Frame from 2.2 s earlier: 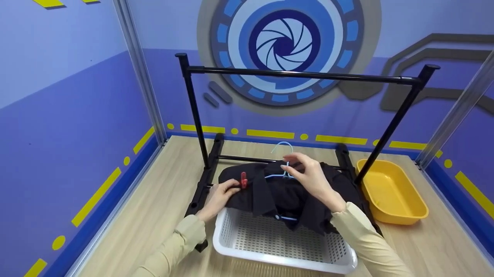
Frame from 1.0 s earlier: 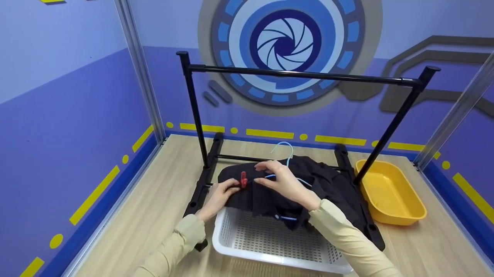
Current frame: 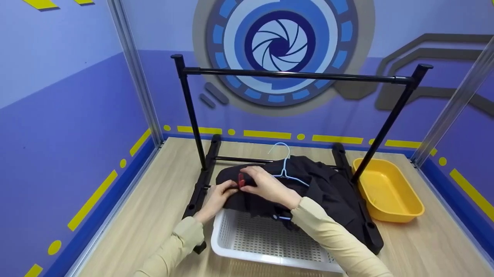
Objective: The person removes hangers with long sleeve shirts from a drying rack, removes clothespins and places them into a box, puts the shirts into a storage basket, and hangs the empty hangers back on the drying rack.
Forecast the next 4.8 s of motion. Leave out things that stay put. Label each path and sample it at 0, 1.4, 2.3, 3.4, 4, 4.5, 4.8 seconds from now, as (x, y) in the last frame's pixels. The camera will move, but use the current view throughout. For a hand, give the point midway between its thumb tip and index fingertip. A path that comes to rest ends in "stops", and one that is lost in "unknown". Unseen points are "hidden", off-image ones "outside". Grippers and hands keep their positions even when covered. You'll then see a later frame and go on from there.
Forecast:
red clothespin: (242, 181) (241, 182) (252, 174) (274, 170) (312, 163) (351, 169) (370, 177)
right hand: (245, 182) (243, 185) (252, 173) (277, 171) (317, 162) (351, 168) (368, 176)

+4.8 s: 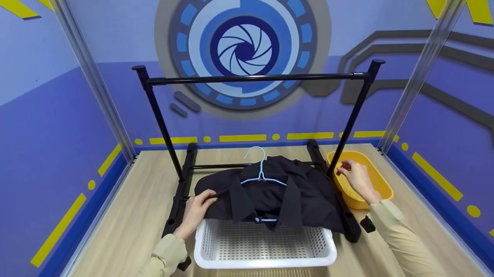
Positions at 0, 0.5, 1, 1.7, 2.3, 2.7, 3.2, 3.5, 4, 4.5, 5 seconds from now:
red clothespin: (343, 168) (356, 179) (357, 186) (352, 190) stops
right hand: (341, 168) (355, 178) (355, 191) (353, 196) (350, 191) (349, 184) (333, 175) (319, 176) (304, 183) (299, 190) (298, 193)

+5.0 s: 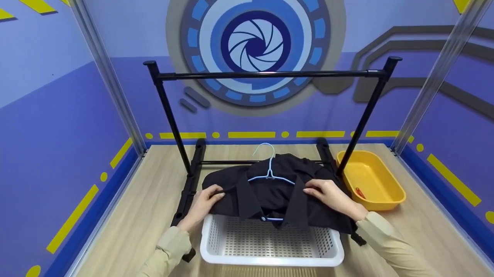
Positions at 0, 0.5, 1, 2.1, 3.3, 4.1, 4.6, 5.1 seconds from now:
light blue wire hanger: (270, 177) (270, 175) (270, 175) (265, 174) (255, 171) (246, 168) (242, 171) (242, 175)
left hand: (228, 195) (230, 190) (242, 186) (256, 179) (247, 174) (238, 170) (235, 173) (236, 175)
right hand: (306, 192) (308, 191) (307, 190) (303, 187) (307, 188) (319, 191) (319, 188) (310, 185)

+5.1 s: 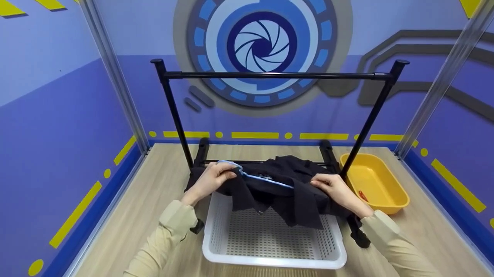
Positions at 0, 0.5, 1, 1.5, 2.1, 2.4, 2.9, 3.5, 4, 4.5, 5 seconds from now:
black long sleeve shirt: (273, 191) (273, 189) (270, 183) (269, 179) (269, 178) (271, 178) (271, 178) (271, 178) (265, 177) stops
light blue wire hanger: (245, 175) (250, 168) (251, 162) (255, 158) (256, 157) (257, 158) (254, 161) (248, 157) (244, 156) stops
left hand: (240, 175) (241, 170) (244, 165) (249, 162) (249, 162) (250, 161) (251, 164) (247, 159) (245, 159) (241, 162) (239, 159)
right hand: (314, 187) (316, 182) (308, 177) (306, 175) (321, 169) (324, 171) (326, 174) (328, 178) (321, 180) (317, 184) (313, 180)

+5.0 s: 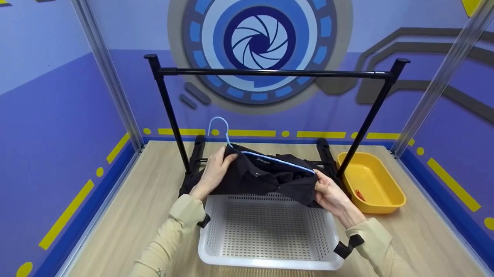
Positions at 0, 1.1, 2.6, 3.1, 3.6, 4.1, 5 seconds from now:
black long sleeve shirt: (259, 176) (261, 176) (262, 177) (262, 179) (262, 178) (264, 181) (268, 185)
light blue wire hanger: (239, 152) (238, 154) (239, 156) (239, 157) (240, 157) (242, 159) (246, 162)
left hand: (236, 159) (235, 159) (235, 160) (236, 160) (237, 160) (238, 162) (243, 167)
right hand: (311, 180) (316, 172) (309, 183) (303, 186) (306, 186) (314, 176) (304, 174)

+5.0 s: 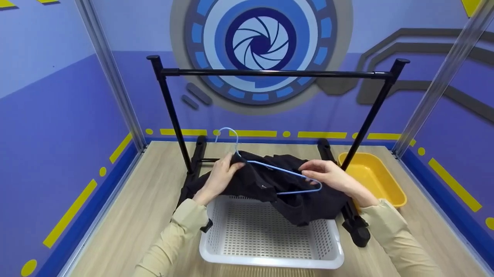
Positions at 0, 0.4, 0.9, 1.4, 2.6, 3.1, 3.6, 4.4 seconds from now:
black long sleeve shirt: (269, 184) (269, 186) (268, 187) (269, 188) (273, 191) stops
light blue wire hanger: (247, 162) (249, 163) (250, 164) (250, 165) (272, 161) (282, 160) (300, 156) (315, 138)
left hand: (244, 166) (246, 167) (246, 168) (245, 169) (247, 171) (245, 171) (240, 176) (235, 176)
right hand: (304, 174) (295, 180) (292, 182) (295, 181) (322, 179) (335, 177) (354, 173) (365, 166)

